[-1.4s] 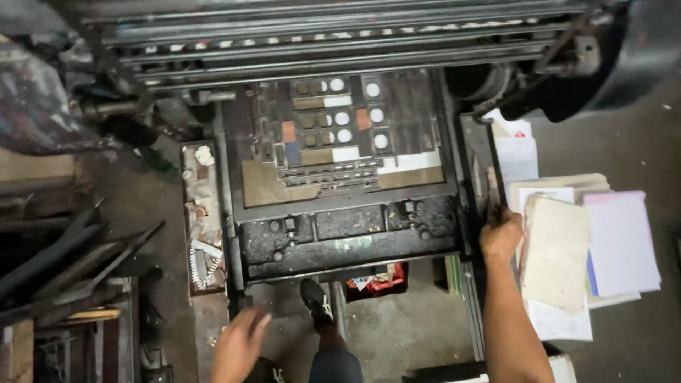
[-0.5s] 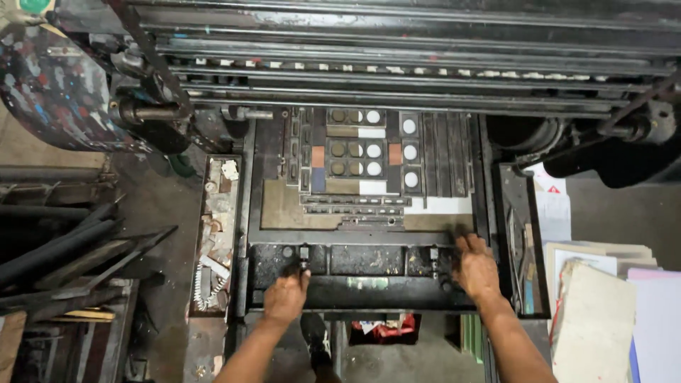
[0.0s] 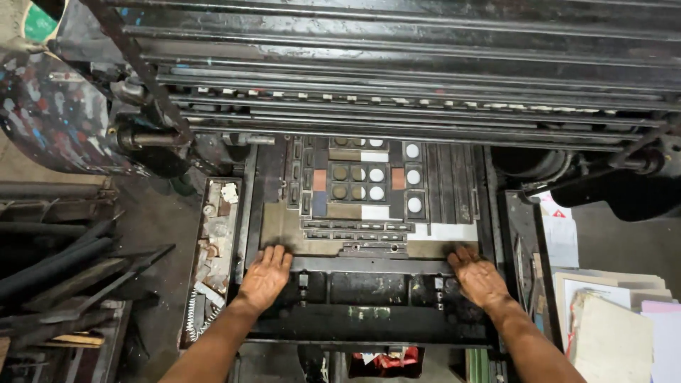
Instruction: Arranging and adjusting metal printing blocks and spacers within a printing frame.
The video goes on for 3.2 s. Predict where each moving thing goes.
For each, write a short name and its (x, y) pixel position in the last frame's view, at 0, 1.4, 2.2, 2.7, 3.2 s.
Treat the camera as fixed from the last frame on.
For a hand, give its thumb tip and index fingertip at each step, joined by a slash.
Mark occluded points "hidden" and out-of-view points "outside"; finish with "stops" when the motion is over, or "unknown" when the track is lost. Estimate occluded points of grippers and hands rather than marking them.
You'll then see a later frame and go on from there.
metal printing frame with blocks and spacers: (367, 194) (362, 280) outside outside outside
left hand: (278, 271)/(284, 254) (247, 333)/(263, 302) (203, 278)/(190, 254) outside unknown
right hand: (465, 281)/(453, 258) (497, 327)/(497, 297) (536, 277)/(550, 259) (536, 290)/(545, 274) (340, 251)/(339, 238)

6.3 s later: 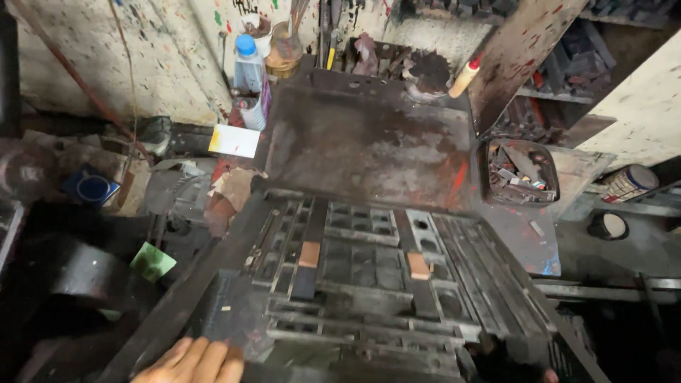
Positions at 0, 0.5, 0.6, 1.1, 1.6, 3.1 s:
metal printing frame with blocks and spacers: (367, 277) (374, 241) (375, 231) (375, 181) (376, 161) (377, 170)
crumpled brown rag: (232, 196) (232, 196) (232, 196) (232, 196) (232, 196) (250, 189)
left hand: (230, 365)/(220, 351) (285, 345)/(266, 320) (291, 328)/(271, 306) (300, 265)/(290, 249) (308, 244)/(301, 227) (246, 191)/(235, 185)
right hand: (541, 365)/(554, 373) (504, 357)/(516, 338) (492, 341)/(505, 325) (466, 282)/(465, 272) (454, 255)/(454, 246) (385, 238)/(373, 239)

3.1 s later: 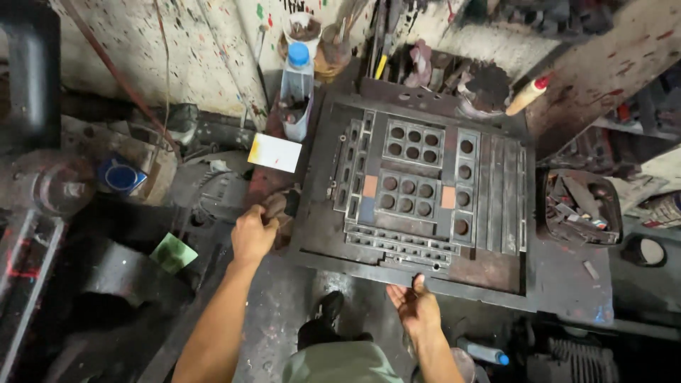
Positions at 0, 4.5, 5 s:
crumpled brown rag: (278, 210) outside hidden
right hand: (420, 271)/(406, 269) outside outside

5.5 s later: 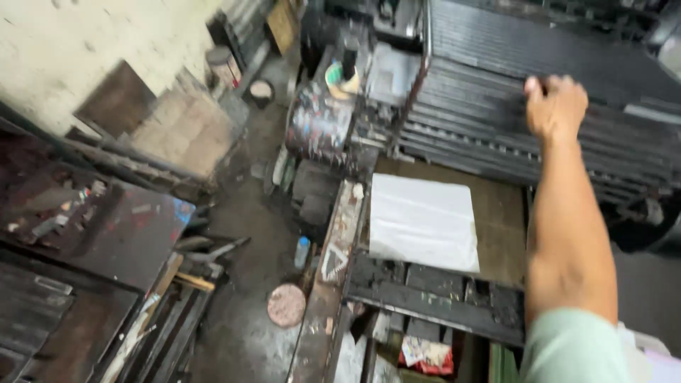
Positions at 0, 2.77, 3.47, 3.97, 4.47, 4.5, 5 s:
metal printing frame with blocks and spacers: (48, 324) (48, 324) (36, 382) outside outside outside outside
left hand: (295, 71)/(267, 43) outside outside outside outside outside outside

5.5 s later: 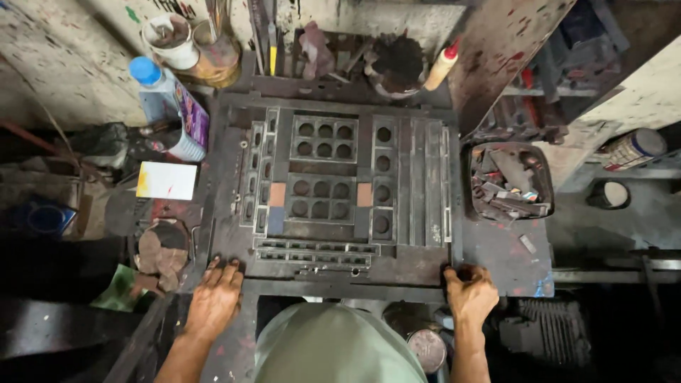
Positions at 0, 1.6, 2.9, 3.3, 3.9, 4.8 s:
right hand: (450, 267)/(463, 269) outside unknown

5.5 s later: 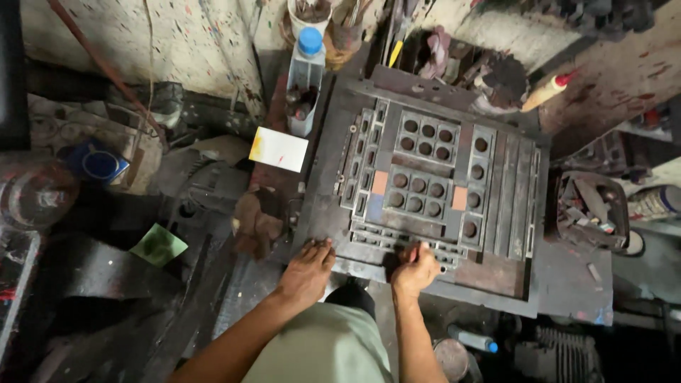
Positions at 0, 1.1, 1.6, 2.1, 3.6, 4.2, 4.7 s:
white card with yellow edge: (279, 149) (279, 149) (279, 149) (279, 149) (411, 286) outside outside
small metal quoin key: (412, 255) (416, 260) (418, 263) (404, 267) hidden hidden hidden
left hand: (324, 271)/(330, 249) (328, 269)/(330, 254) (329, 269)/(330, 252) (344, 277)/(329, 251) (386, 305)/(385, 302) outside unknown
right hand: (430, 245)/(416, 258) (418, 269)/(416, 261) (414, 269)/(419, 257) (411, 269)/(407, 261) (419, 373)/(428, 361) outside outside

